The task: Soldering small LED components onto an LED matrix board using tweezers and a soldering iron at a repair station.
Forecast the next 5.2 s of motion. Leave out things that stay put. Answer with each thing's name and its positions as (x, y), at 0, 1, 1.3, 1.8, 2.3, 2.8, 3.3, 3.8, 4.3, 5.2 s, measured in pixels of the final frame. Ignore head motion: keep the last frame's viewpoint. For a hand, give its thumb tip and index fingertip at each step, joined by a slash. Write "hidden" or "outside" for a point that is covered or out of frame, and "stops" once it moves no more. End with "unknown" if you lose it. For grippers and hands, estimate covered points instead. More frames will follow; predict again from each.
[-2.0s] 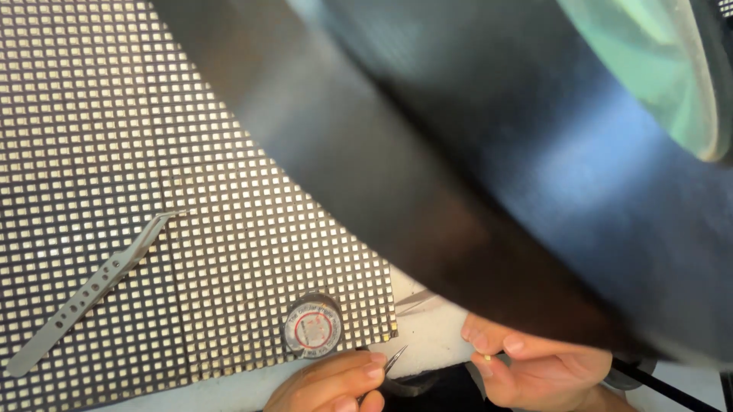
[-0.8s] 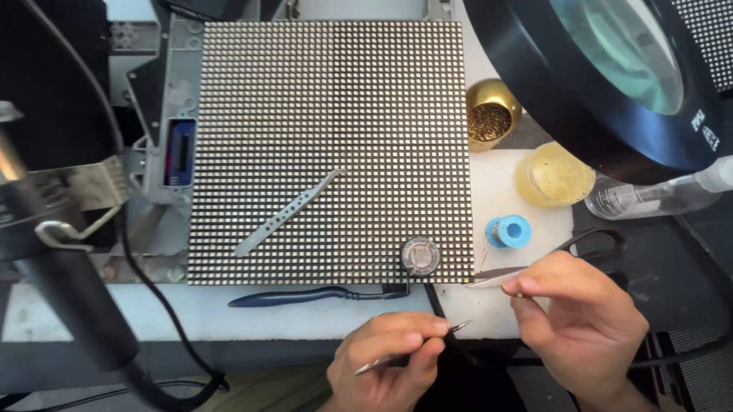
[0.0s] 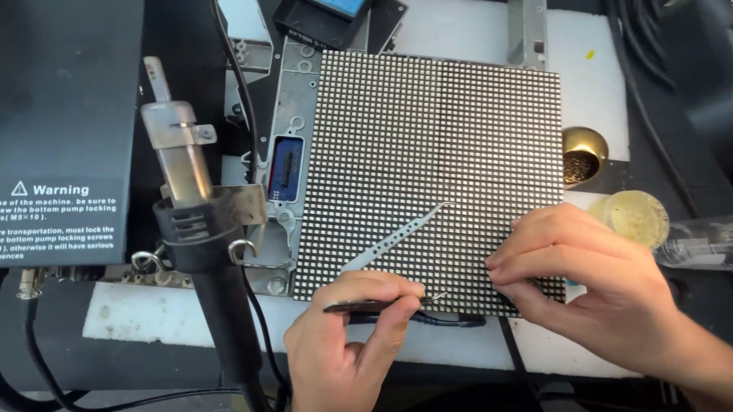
black curved tweezers: (378, 306) (349, 293) (346, 291) (346, 289) (387, 290) (428, 278) (457, 282) (461, 286) (460, 283) (499, 275)
small black wire spool with round label: hidden hidden hidden hidden (525, 270) (524, 254) (532, 251) (532, 251) (532, 251) (537, 255)
left hand: (410, 298)/(395, 289) (373, 283)/(362, 275) (372, 279)/(362, 273) (373, 279)/(359, 272) (415, 284)/(400, 277) (455, 268)/(440, 265) (485, 279)/(464, 272) (487, 284)/(467, 275) (482, 280)/(462, 272) (504, 297)/(510, 292)
right hand: (497, 282)/(497, 279) (455, 285)/(443, 269) (423, 283)/(418, 267) (464, 285)/(457, 274) (518, 284)/(522, 253) (528, 272)/(532, 250) (511, 303)/(516, 268) (514, 289)/(514, 280) (513, 287)/(511, 281) (512, 294)/(505, 281)

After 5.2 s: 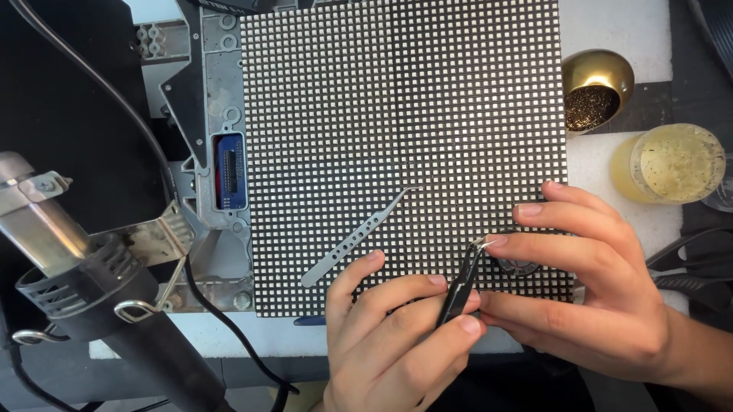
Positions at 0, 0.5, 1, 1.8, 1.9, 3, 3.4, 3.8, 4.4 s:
black curved tweezers: (456, 300) (464, 304) (452, 312) (447, 315) (446, 316) (448, 325) (446, 332) (445, 377) (426, 346)
small black wire spool with round label: (515, 259) (517, 256) (523, 254) (528, 253) (528, 253) (518, 278) (519, 278) (518, 265) (517, 266)
left hand: (462, 329)/(469, 324) (469, 309)/(478, 327) (468, 305)/(473, 328) (470, 300)/(477, 322) (470, 300)/(476, 322) (472, 337)/(479, 336) (474, 335)/(475, 345) (467, 360)/(473, 394) (451, 345)/(453, 361)
right hand: (485, 311)/(476, 294) (490, 303)/(483, 291) (510, 317)/(513, 296) (539, 298)/(548, 280) (546, 289)/(555, 272) (515, 290)/(523, 273) (516, 287)/(523, 270) (515, 276)/(523, 260) (517, 272)/(526, 258)

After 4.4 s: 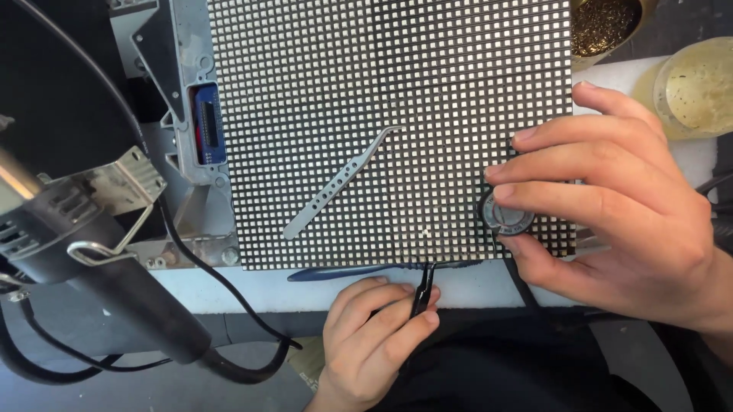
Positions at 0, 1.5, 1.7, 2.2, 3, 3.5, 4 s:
black curved tweezers: (420, 303) (368, 280) (364, 287) (371, 280) stops
blue solder spool: hidden (637, 214) (637, 214) outside (712, 301) outside (722, 296)
left hand: (436, 297)/(433, 312) (353, 337)/(359, 339) (350, 339)/(359, 348) (315, 373)/(320, 384) unknown
right hand: (501, 213)/(508, 196) (731, 286)/(730, 276) (674, 267)/(697, 230) (707, 240)/outside (654, 287)/(695, 276) outside (659, 287)/(729, 260)

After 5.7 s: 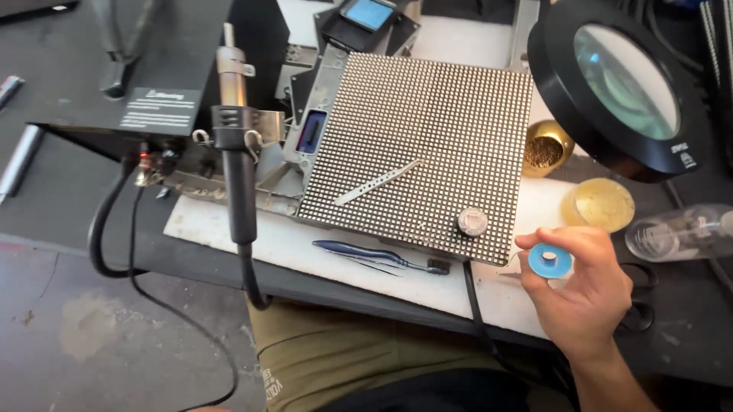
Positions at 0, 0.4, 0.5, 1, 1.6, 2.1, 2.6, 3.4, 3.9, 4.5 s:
blue solder spool: (550, 261) (531, 242) (528, 237) (501, 236) (492, 233) (490, 231) (493, 232) (489, 228) stops
soldering iron: hidden hidden (338, 134) (360, 152) (371, 140) (369, 148) (377, 170) (389, 156) stops
right hand: (524, 252)/(546, 233) (507, 228)/(525, 222) (505, 222)/(522, 217) (483, 227)/(496, 222) (473, 226)/(483, 220) (473, 224)/(485, 218) (474, 225)/(486, 218) (476, 226)/(483, 216) (493, 227)/(482, 219) (483, 231)/(483, 219)

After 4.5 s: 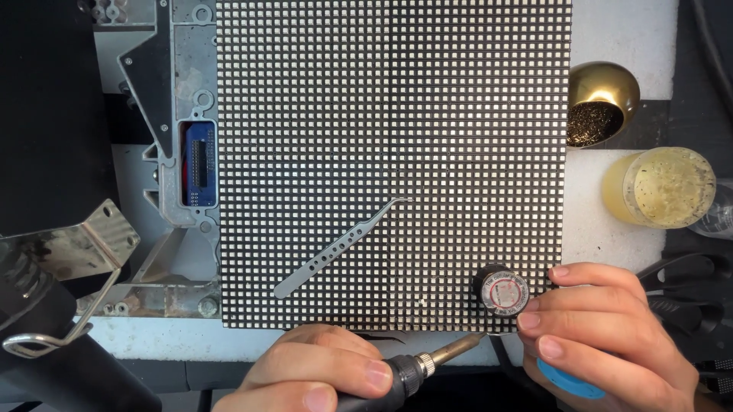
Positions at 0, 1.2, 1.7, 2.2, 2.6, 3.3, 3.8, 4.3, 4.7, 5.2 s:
small black wire spool with round label: (502, 291) (502, 291) (502, 291) (502, 291) (502, 291) (530, 319) (519, 307) stops
blue solder spool: (569, 379) (570, 378) (607, 354) (615, 282) (571, 239) (574, 232) stops
soldering iron: (371, 389) (370, 399) (371, 399) outside outside outside outside outside outside outside
left hand: outside/(320, 402) outside/(313, 408) outside/(316, 408) outside outside outside outside outside outside outside
right hand: (548, 366)/(543, 342) (557, 374)/(547, 343) (557, 329)/(603, 317) (591, 300)/(693, 289) (563, 266)/(593, 260) (547, 352)/(498, 358) (539, 394)/(520, 379) (523, 359)/(502, 348) (520, 341)/(509, 339) (521, 321)/(513, 326)

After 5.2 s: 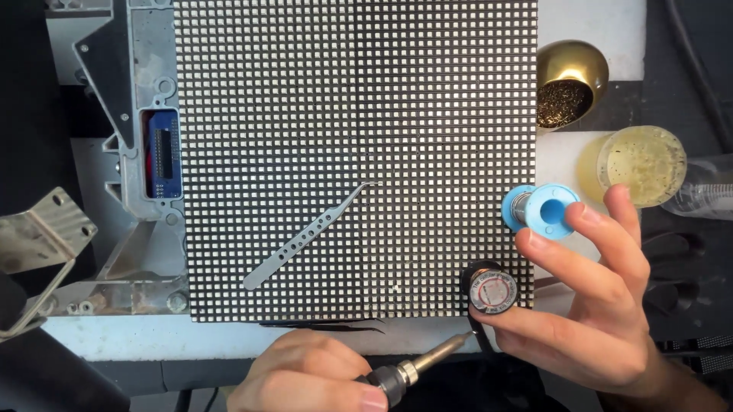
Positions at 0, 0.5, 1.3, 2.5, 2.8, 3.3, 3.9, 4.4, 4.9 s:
soldering iron: (369, 396) (383, 369) (390, 367) (391, 367) (392, 368) (393, 370) (386, 376) (389, 379) (390, 382)
left hand: (361, 396)/(367, 405) (363, 379)/(382, 359) (368, 383)/(375, 356) (359, 382)/(381, 357) (363, 382)/(383, 358) (358, 375)/(375, 362) (334, 409)/(323, 396) (334, 408)/(331, 396) outside/(323, 401)

